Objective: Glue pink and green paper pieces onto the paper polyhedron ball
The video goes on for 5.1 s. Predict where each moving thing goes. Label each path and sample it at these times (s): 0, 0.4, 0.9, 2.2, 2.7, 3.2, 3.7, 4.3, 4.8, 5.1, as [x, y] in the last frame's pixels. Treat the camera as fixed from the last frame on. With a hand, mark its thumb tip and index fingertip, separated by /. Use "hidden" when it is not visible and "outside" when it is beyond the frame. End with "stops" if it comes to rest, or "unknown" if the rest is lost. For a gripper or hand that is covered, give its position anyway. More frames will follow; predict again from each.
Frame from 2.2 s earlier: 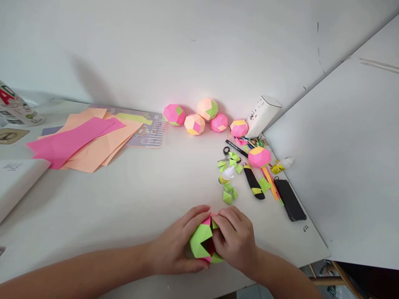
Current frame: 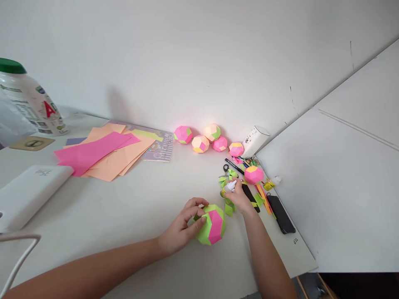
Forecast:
large open green and pink paper ball: [210, 225] [212, 227] [210, 226] [212, 231] stops
clear glue bottle with yellow label: [229, 188] [233, 184] [240, 207] [237, 213] [237, 214] stops
left hand: [206, 215]/[204, 225] [210, 220]/[206, 233] [208, 215]/[202, 229] [209, 224]/[207, 236] [210, 228]/[210, 237] stops
right hand: [226, 193]/[231, 180] [230, 191]/[232, 180] [245, 217]/[243, 202] [237, 213]/[242, 204] [237, 212]/[243, 205] [235, 215]/[242, 206] stops

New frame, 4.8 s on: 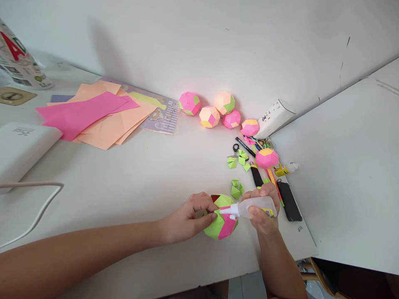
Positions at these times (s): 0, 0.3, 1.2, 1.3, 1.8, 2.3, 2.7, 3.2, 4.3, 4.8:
large open green and pink paper ball: [221, 218] [221, 218] [221, 218] [221, 219] [219, 223] [217, 226] [217, 226] [216, 228] stops
clear glue bottle with yellow label: [254, 208] [254, 208] [254, 205] [253, 202] [253, 202] [251, 199] [250, 201] stops
left hand: [221, 213]/[219, 222] [220, 214]/[219, 223] [220, 212]/[217, 220] [220, 212]/[215, 221] [220, 209]/[214, 219] [221, 207]/[210, 218] [221, 208]/[209, 218] [222, 210]/[208, 221] stops
right hand: [250, 207]/[260, 198] [250, 207]/[261, 198] [252, 203]/[261, 195] [253, 201]/[260, 193] [253, 203]/[258, 195] [254, 204]/[254, 191] [254, 210]/[254, 195] stops

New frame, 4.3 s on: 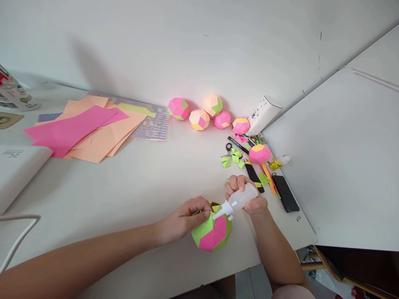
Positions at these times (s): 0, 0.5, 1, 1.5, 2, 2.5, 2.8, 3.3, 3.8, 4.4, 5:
large open green and pink paper ball: [211, 228] [211, 228] [212, 228] [212, 229] [211, 223] [208, 222] [208, 221] [207, 227] [209, 235] stops
clear glue bottle with yellow label: [239, 199] [240, 197] [238, 197] [237, 201] [246, 169] [226, 175] stops
left hand: [215, 211]/[203, 222] [215, 210]/[203, 222] [215, 211]/[203, 223] [216, 212]/[204, 223] [212, 207]/[208, 219] [210, 209]/[201, 223] [211, 209]/[202, 224] [211, 213]/[204, 228] [206, 224]/[200, 237] [206, 226]/[201, 241] [207, 228]/[204, 242]
right hand: [246, 208]/[244, 193] [247, 206]/[245, 191] [245, 205]/[243, 189] [244, 210]/[241, 194] [252, 172]/[243, 171] [218, 182]/[222, 169] [248, 179]/[245, 172] [218, 222]/[209, 203] [218, 239]/[218, 229] [214, 243]/[215, 239] [216, 240]/[214, 243]

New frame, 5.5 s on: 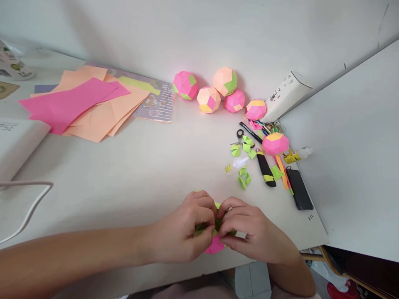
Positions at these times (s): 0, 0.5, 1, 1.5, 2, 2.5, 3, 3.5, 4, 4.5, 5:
large open green and pink paper ball: [216, 234] [216, 233] [216, 233] [218, 224] [218, 224] [219, 226] [218, 226] [215, 229] [215, 212] [212, 199] [210, 206]
left hand: [212, 225]/[207, 242] [211, 223]/[209, 242] [212, 228]/[209, 246] [214, 215]/[211, 231] [214, 215]/[212, 230] [217, 213]/[210, 230] [221, 226]/[210, 233] [222, 211]/[202, 225] [214, 192]/[201, 210] [207, 190]/[202, 205] [208, 189]/[211, 202]
right hand: [220, 235]/[221, 246] [221, 235]/[222, 246] [219, 237]/[220, 242] [222, 217]/[221, 221] [222, 215]/[222, 218] [222, 215]/[223, 217] [222, 208]/[217, 209] [224, 195]/[219, 199] [232, 182]/[224, 186] [304, 176]/[311, 175] [290, 184]/[300, 176]

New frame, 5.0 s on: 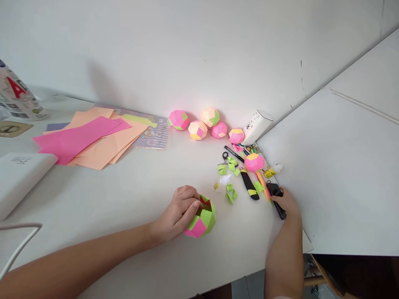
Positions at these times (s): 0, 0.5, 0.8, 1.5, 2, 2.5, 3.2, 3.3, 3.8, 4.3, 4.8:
large open green and pink paper ball: [201, 217] [199, 217] [202, 215] [212, 216] [209, 219] [209, 218] [209, 216] [209, 216] [208, 216] [209, 216] [210, 212]
left hand: [199, 201]/[202, 215] [197, 198]/[202, 215] [197, 195]/[204, 212] [201, 213]/[213, 204] [199, 209]/[209, 207] [205, 231]/[211, 217] [204, 228]/[209, 230] [205, 226]/[209, 230] [205, 223]/[208, 229] [202, 223]/[204, 223] [202, 222]/[207, 228]
right hand: [271, 196]/[278, 188] [271, 197]/[275, 189] [278, 190]/[283, 184] [221, 222]/[215, 211] [222, 219]/[216, 210] [219, 220]/[218, 222] [216, 222]/[211, 220] [215, 224]/[211, 219] [214, 224]/[211, 217] [214, 223]/[214, 223] [216, 226]/[213, 222]

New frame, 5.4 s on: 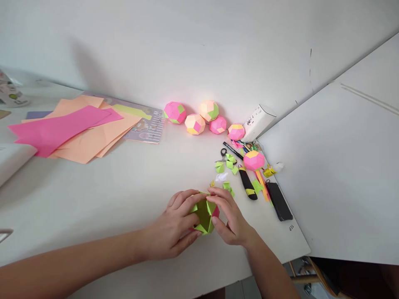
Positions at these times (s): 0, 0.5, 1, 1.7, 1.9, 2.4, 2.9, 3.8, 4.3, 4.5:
large open green and pink paper ball: [204, 213] [206, 216] [204, 223] [202, 212] [202, 215] [199, 221] [198, 205] stops
folded green paper piece: [228, 188] [228, 188] [228, 188] [228, 188] [228, 188] [228, 188] [228, 188] [232, 190] [211, 213] [212, 210]
left hand: [196, 228]/[198, 230] [197, 232]/[204, 230] [202, 251]/[208, 197] [203, 234]/[203, 194] [202, 247]/[202, 195] [200, 251]/[207, 196] [199, 226]/[200, 188] [199, 233]/[201, 185] [199, 234]/[202, 188] [200, 230]/[201, 187]
right hand: [215, 218]/[207, 199] [211, 222]/[208, 195] [212, 212]/[207, 196] [214, 216]/[210, 210] [208, 221]/[207, 223] [210, 232]/[210, 231] [228, 186]/[230, 180] [233, 186]/[228, 186] [218, 208]/[214, 208] [217, 207]/[221, 209]

